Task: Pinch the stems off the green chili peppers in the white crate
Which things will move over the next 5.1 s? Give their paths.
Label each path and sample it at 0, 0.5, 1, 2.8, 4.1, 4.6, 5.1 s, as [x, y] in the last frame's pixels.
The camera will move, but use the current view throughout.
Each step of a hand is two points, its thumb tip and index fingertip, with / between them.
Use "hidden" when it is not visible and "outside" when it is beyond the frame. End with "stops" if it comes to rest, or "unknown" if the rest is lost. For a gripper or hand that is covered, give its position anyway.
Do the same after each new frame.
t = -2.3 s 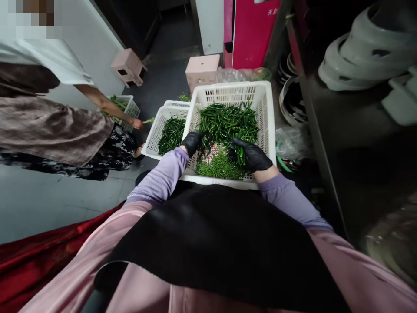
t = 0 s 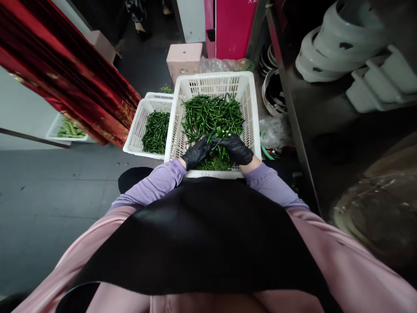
bunch of green chili peppers: [223, 142] [230, 143] [220, 141] [203, 145] [224, 151] [227, 145] [225, 143]
left hand: [218, 144]/[216, 139] [209, 152]/[211, 145] unknown
right hand: [208, 139]/[210, 137] [222, 140]/[223, 136] [211, 141]/[215, 140] [193, 148]/[197, 146] [214, 149]/[224, 154] [225, 146]/[222, 142] [217, 142]/[220, 147]

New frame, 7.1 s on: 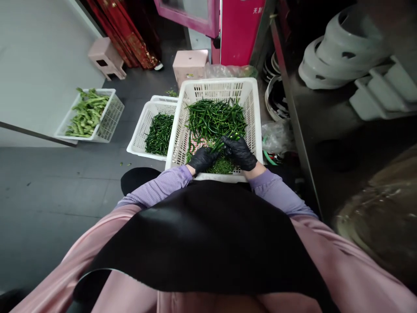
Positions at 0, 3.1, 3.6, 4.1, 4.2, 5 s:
left hand: [221, 154]/[215, 158] [215, 140]/[213, 139] unknown
right hand: [220, 136]/[227, 144] [212, 145]/[219, 148] [220, 138]/[219, 143] [219, 151]/[219, 149] [221, 154]/[220, 148] [223, 128]/[221, 134]

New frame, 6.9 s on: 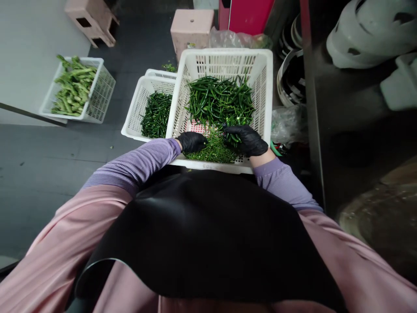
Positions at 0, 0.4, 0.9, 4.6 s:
bunch of green chili peppers: [233, 135] [228, 131] [237, 125] [234, 134]
left hand: [204, 146]/[205, 146] [215, 123]/[210, 132] [212, 146]/[214, 147] [220, 125]/[215, 125]
right hand: [224, 143]/[222, 135] [216, 134]/[221, 136] [221, 124]/[226, 124] [223, 137]/[219, 129]

